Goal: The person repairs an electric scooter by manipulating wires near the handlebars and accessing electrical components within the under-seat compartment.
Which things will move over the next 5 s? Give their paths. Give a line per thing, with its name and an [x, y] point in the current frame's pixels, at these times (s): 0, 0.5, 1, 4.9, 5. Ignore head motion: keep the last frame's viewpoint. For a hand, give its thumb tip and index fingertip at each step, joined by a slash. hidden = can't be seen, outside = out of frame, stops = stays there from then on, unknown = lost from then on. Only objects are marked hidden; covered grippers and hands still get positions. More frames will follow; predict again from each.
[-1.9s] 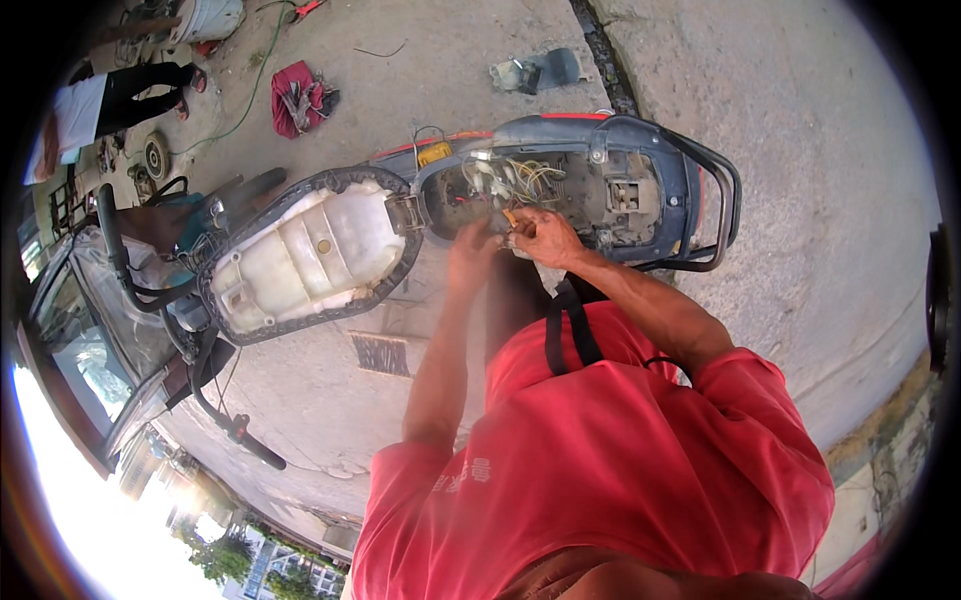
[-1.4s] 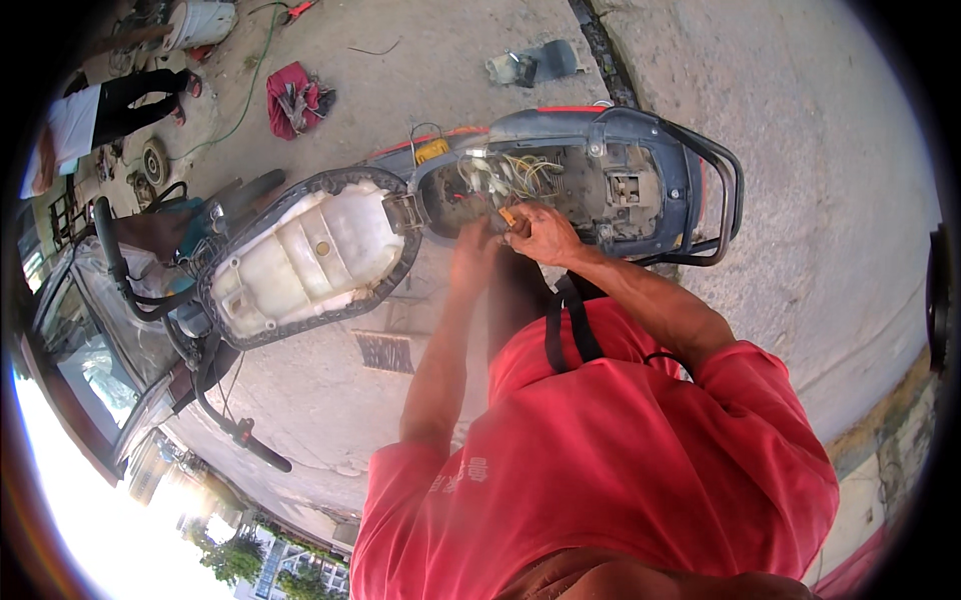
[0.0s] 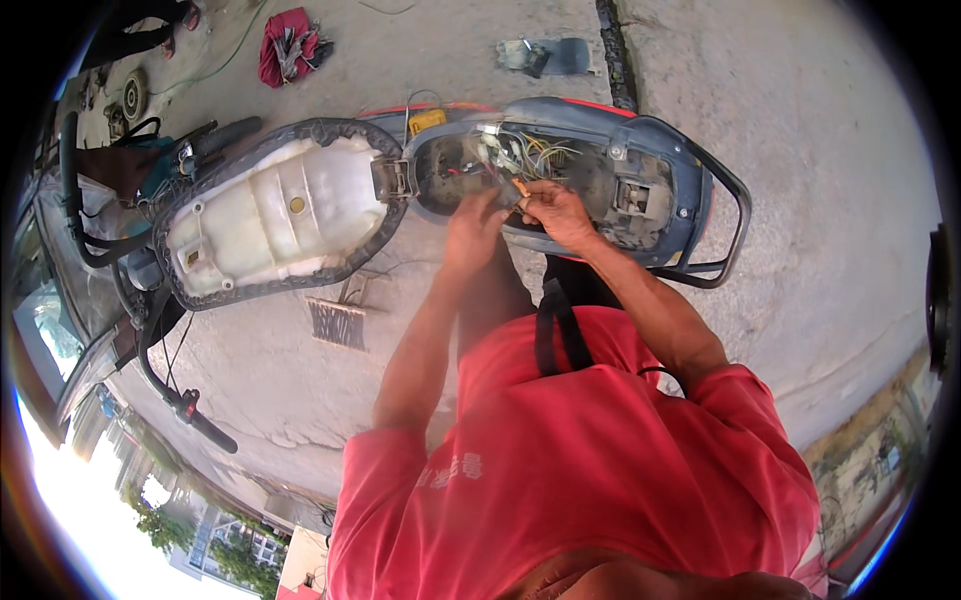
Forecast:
right hand: [522, 199]/[519, 194] [518, 204]/[514, 196] [510, 200]/[521, 197] [522, 217]/[527, 202] [536, 215]/[542, 200]

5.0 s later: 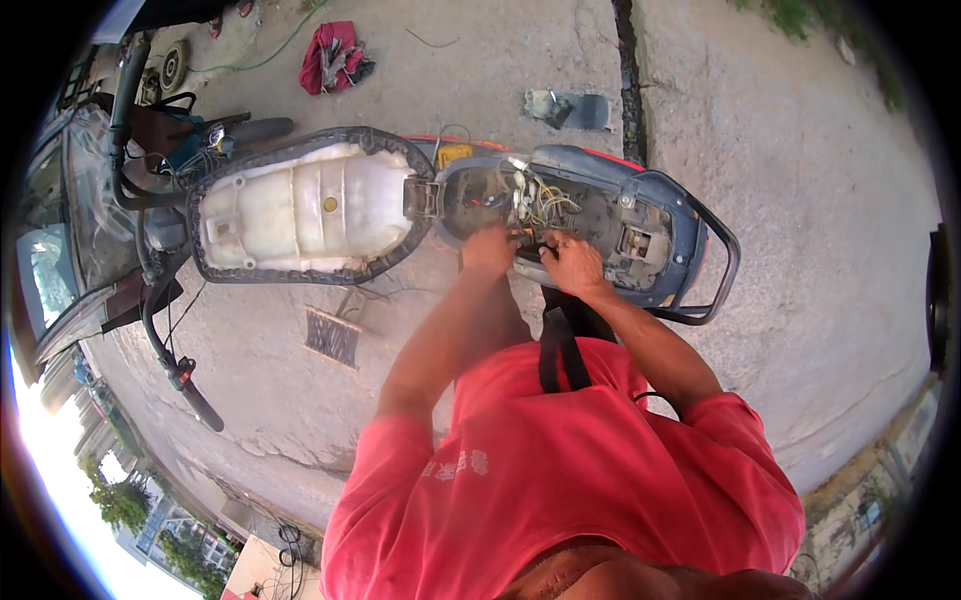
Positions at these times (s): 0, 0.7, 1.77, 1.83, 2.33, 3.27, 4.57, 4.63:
wire bundle with connectors: [536, 207] [534, 205] [524, 197] [523, 197] [522, 200] [504, 206] [508, 202] [509, 200]
silver controller box: hidden [552, 232] [561, 211] [563, 211] [553, 213] [529, 228] [542, 217] [545, 215]
left hand: [518, 243]/[501, 234] [514, 243]/[503, 231] [506, 240]/[496, 225] [506, 240]/[494, 225] [502, 240]/[494, 222] [483, 226]/[482, 210] [539, 227]/[533, 199] [544, 230]/[540, 203]
right hand: [546, 253]/[552, 240] [540, 242]/[556, 213] [563, 228]/[562, 191] [563, 227]/[564, 189] [552, 219]/[552, 194] [529, 235]/[532, 216] [537, 240]/[539, 221] [538, 239]/[542, 221]

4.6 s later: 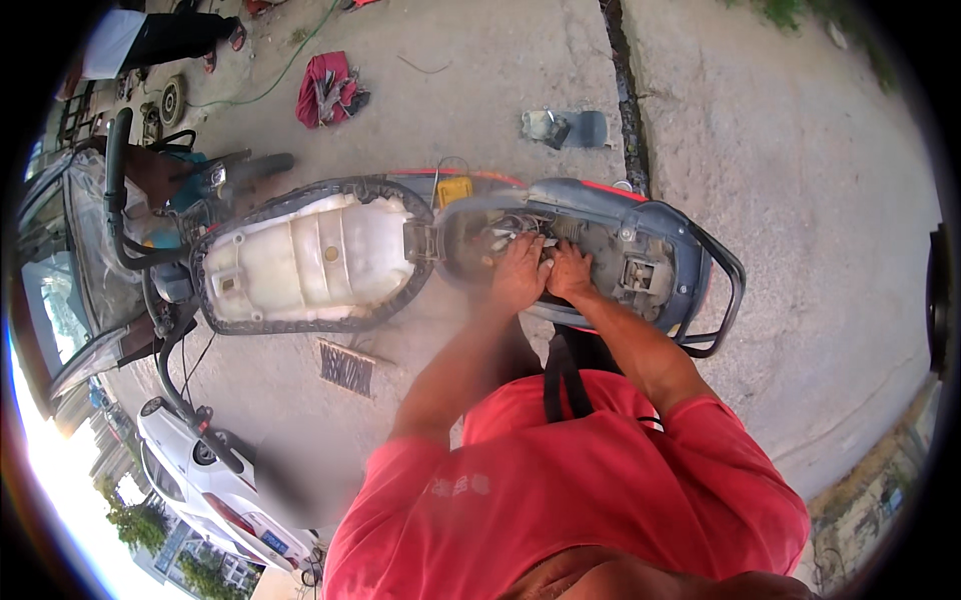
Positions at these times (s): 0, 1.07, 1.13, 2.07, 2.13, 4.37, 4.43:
left hand: [547, 264]/[542, 237] [520, 267]/[517, 242] [520, 267]/[518, 243] [545, 246]/[549, 230] [544, 246]/[547, 229] [557, 272]/[538, 237] [561, 273]/[543, 239]
right hand: [543, 271]/[546, 252] [558, 273]/[558, 235] [557, 275]/[557, 238] [552, 263]/[558, 235] [553, 263]/[559, 234] [596, 308]/[599, 276] [603, 309]/[605, 277]

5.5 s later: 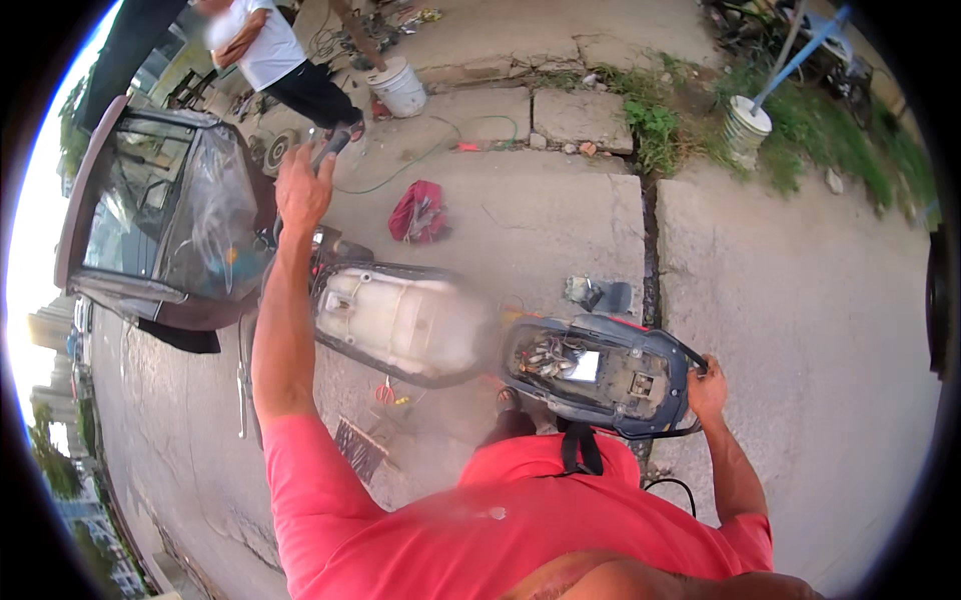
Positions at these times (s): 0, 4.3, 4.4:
left hand: [329, 159]/[311, 145] [340, 147]/[324, 129] [350, 153]/[335, 134]

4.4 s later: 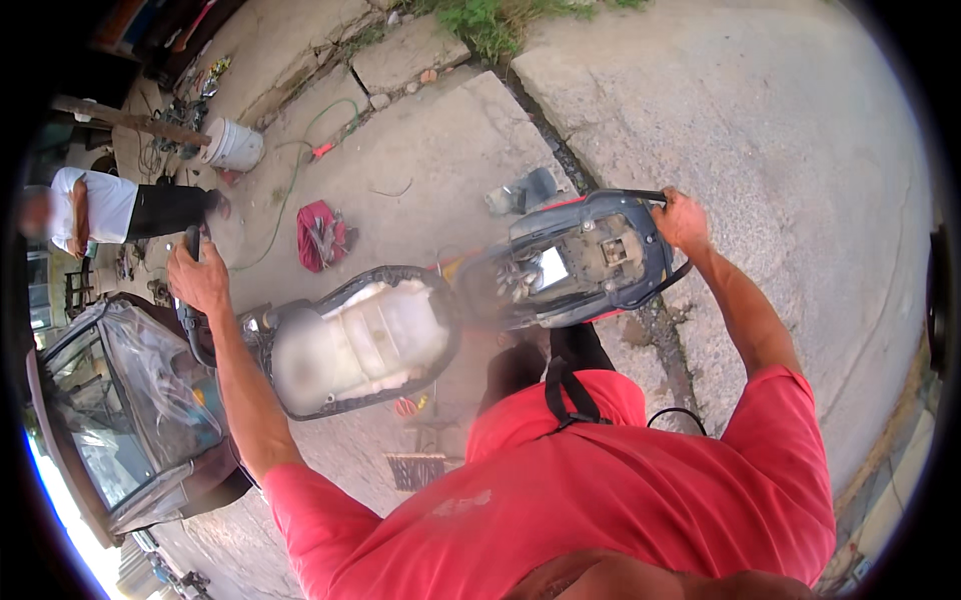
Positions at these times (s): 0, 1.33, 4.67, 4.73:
gray and red electric scooter: [458, 301] [467, 300] [443, 323] [444, 324]
left hand: [210, 239]/[186, 233] [546, 272]/[529, 257] [649, 262]/[635, 270] [652, 262]/[636, 270]
right hand: [660, 209]/[667, 196] [664, 206]/[670, 198] [724, 118]/[720, 121] [719, 111]/[716, 115]

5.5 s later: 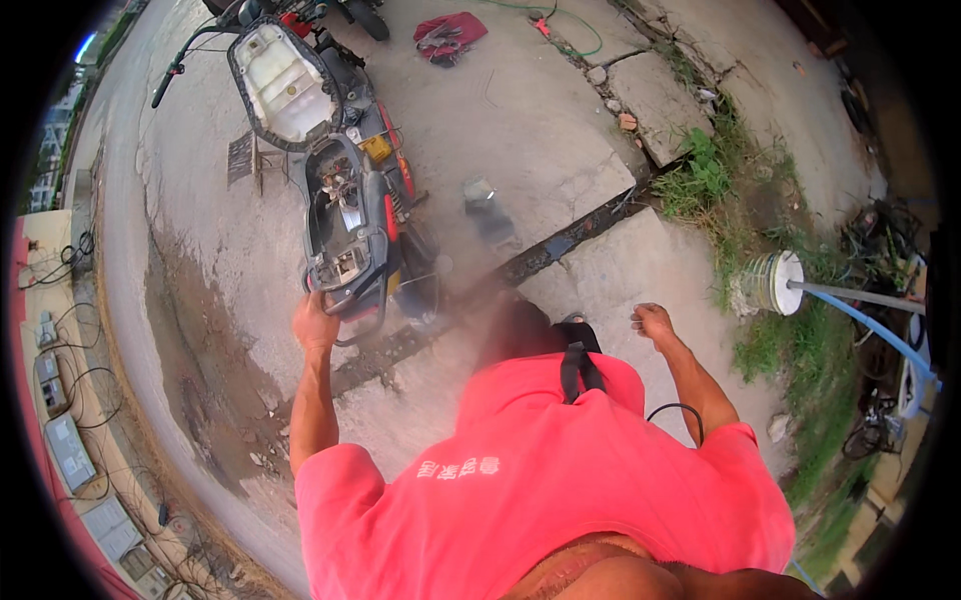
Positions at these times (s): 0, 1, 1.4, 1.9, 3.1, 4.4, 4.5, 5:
gray and red electric scooter: [327, 157] [373, 218] stops
dusty gray plastic cover panel: [490, 216] [490, 216] [490, 216] [490, 216] [505, 208] [496, 196] [496, 195] [477, 226]
small metal wrench: hidden [493, 199] [493, 199] [493, 199] [536, 209] [539, 215] [539, 215] [505, 250]
left hand: [327, 298]/[323, 294] [499, 278]/[499, 280] [489, 241]/[485, 249] [490, 240]/[488, 253] [505, 241]/[503, 256] [506, 244]/[504, 250] [505, 243]/[506, 249] [487, 261]/[492, 263]
right hand: [636, 307]/[634, 309] [552, 249]/[555, 253] [531, 243]/[532, 247] [508, 245]/[509, 250] [520, 179]/[524, 181] [516, 177]/[510, 181] [515, 177]/[510, 182] [533, 166]/[536, 174]

